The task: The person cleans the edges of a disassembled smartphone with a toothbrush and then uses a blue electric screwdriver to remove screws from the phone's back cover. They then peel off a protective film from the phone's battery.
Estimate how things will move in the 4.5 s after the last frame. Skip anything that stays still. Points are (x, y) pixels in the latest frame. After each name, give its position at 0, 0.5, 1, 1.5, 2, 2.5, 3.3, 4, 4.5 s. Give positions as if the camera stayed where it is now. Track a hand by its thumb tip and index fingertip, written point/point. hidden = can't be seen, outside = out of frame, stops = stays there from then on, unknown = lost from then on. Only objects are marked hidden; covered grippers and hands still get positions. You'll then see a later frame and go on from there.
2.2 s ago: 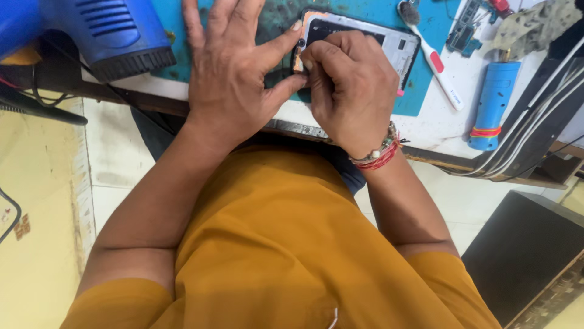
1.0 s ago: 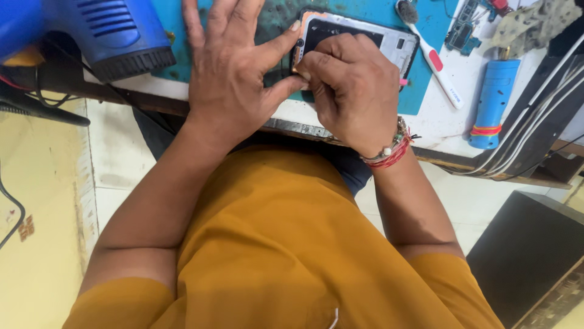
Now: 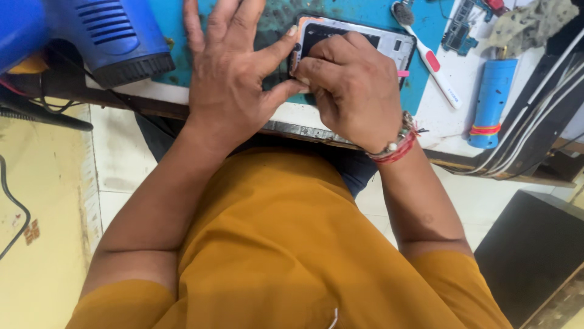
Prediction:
disassembled smartphone body: (352, 53) (351, 52) (351, 53) (353, 58) (309, 45) (316, 56) (335, 29) (317, 50) (322, 66)
pink utility knife: (359, 74) (356, 74) (357, 71) (366, 81) (376, 91) (414, 77) (476, 54) (499, 78) (499, 78)
white and red toothbrush: (429, 57) (429, 57) (429, 57) (429, 57) (429, 57) (429, 57) (429, 57) (363, 79) (372, 51)
left hand: (299, 87)/(297, 33) (298, 87)/(298, 31) (302, 87)/(296, 36) (304, 98)/(293, 27) (262, 38)/(326, 7) (259, 32)/(353, 30) (363, 99)/outside (265, 39)/outside (285, 71)/(319, 1)
right hand: (312, 81)/(301, 72) (306, 68)/(301, 66) (313, 75)/(298, 70) (359, 107)/(382, 34) (316, 95)/(351, 58) (307, 131)/(277, 92) (454, 49)/(482, 22) (364, 95)/(375, 60) (369, 68)/(375, 40)

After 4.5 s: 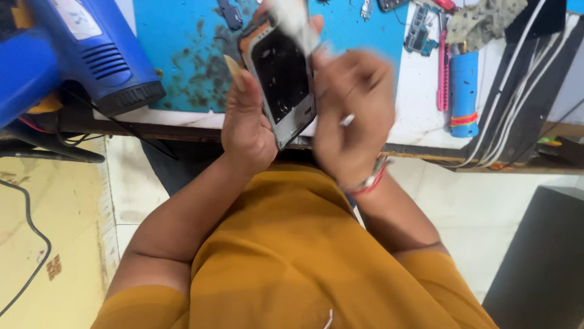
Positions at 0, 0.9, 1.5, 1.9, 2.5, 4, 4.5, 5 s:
disassembled smartphone body: (281, 75) (277, 76) (225, 41) (221, 41) (205, 51) (340, 63) stops
white and red toothbrush: (321, 57) (341, 70) (302, 148) (308, 139) (313, 116) (397, 38) stops
blue electric screwdriver: (464, 92) (464, 92) (464, 92) (464, 92) (464, 92) (465, 82) (481, 93) (438, 111)
left hand: (243, 81)/(273, 22) (228, 57)/(292, 27) (141, 31)/(226, 17) (136, 37)/(217, 21) (160, 48)/(239, 28) unknown
right hand: (323, 72)/(319, 47) (343, 85)/(338, 65) (319, 139)/(306, 129) (315, 138)/(303, 127) (322, 125)/(313, 109) (455, 74)/(489, 62) (459, 92)/(494, 80) (429, 110)/(440, 86)

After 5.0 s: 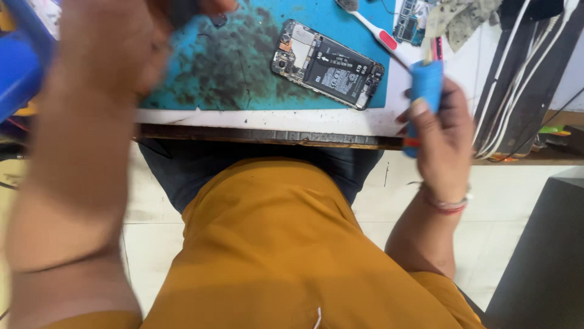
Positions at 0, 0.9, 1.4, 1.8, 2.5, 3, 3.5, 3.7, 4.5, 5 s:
blue electric screwdriver: (423, 105) (290, 144) (287, 144) (286, 146) (279, 143) (278, 143) (277, 139) stops
dark grey phone back cover: hidden (178, 24) (178, 24) (180, 24) (182, 27) (190, 33) (199, 37) (204, 38) (213, 37) (217, 38)
right hand: (415, 105)/(425, 80) (277, 152)/(293, 127) (274, 155)/(291, 128) (277, 157)/(287, 131) (271, 157)/(280, 130) (270, 158)/(279, 130) (268, 154)/(278, 127) (268, 153)/(278, 124) (269, 148)/(281, 121) (272, 150)/(281, 123)

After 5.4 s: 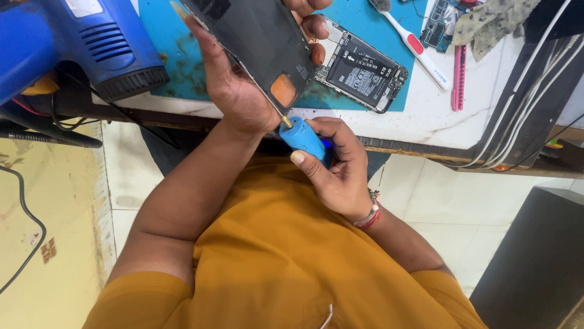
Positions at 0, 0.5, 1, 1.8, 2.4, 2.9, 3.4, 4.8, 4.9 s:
blue electric screwdriver: (308, 144) (323, 135) (330, 134) (331, 145) (336, 150) (336, 124) (358, 106) (403, 138) (400, 140)
dark grey phone back cover: (255, 37) (289, 43) (307, 47) (308, 50) (304, 52) (312, 52) (310, 56) (320, 48) (320, 50)
left hand: (180, 31)/(286, 28) (229, 41)/(326, 45) (253, 43)/(345, 58) (253, 40)/(347, 58) (249, 37)/(343, 54) (257, 42)/(350, 64) (256, 48)/(350, 51) outside/(353, 48) outside/(352, 48)
right hand: (295, 155)/(308, 131) (307, 145)/(328, 121) (315, 142)/(334, 119) (317, 152)/(334, 129) (322, 153)/(344, 135) (318, 128)/(347, 108) (338, 106)/(372, 91) (384, 138)/(407, 125) (383, 141)/(405, 126)

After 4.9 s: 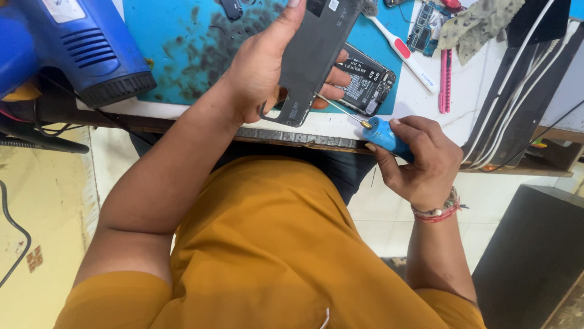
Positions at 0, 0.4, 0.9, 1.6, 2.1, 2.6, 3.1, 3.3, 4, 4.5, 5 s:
blue electric screwdriver: (391, 140) (386, 144) (374, 150) (357, 151) (355, 150) (353, 150) (348, 144) (346, 142) (344, 143) stops
dark grey phone back cover: (310, 52) (305, 44) (283, 33) (259, 37) (258, 38) (256, 39) (249, 20) (250, 21) (255, 18) (251, 17) (250, 17)
left hand: outside/(342, 50) outside/(341, 39) outside/(318, 7) (194, 24)/(288, 15) (191, 25)/(286, 17) (190, 25)/(287, 18) (187, 18)/outside (188, 19)/outside (194, 11)/outside stops
right hand: (374, 141)/(395, 126) (368, 146)/(390, 129) (356, 151)/(381, 135) (339, 150)/(365, 137) (338, 148)/(363, 137) (336, 151)/(361, 137) (332, 146)/(355, 132) (330, 146)/(354, 130) (329, 145)/(352, 131) stops

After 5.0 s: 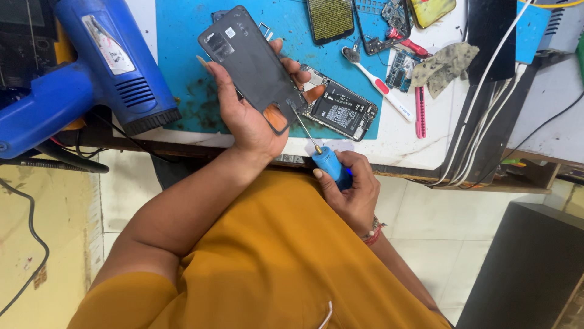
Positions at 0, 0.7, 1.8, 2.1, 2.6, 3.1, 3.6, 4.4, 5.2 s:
dark grey phone back cover: (252, 69) (247, 67) (251, 68) (253, 69) (252, 70) (256, 77) (257, 81) (262, 79) (265, 85)
left hand: (206, 69)/(278, 43) (202, 70)/(273, 42) (204, 69)/(277, 42) (205, 70)/(279, 44) (204, 72)/(277, 46) (213, 72)/(286, 52) (215, 77)/(288, 57) (219, 74)/(295, 57) (225, 80)/(296, 62)
right hand: (318, 170)/(339, 156) (319, 170)/(341, 158) (322, 173)/(337, 160) (320, 174)/(336, 160) (316, 176)/(334, 162) (321, 162)/(342, 149) stops

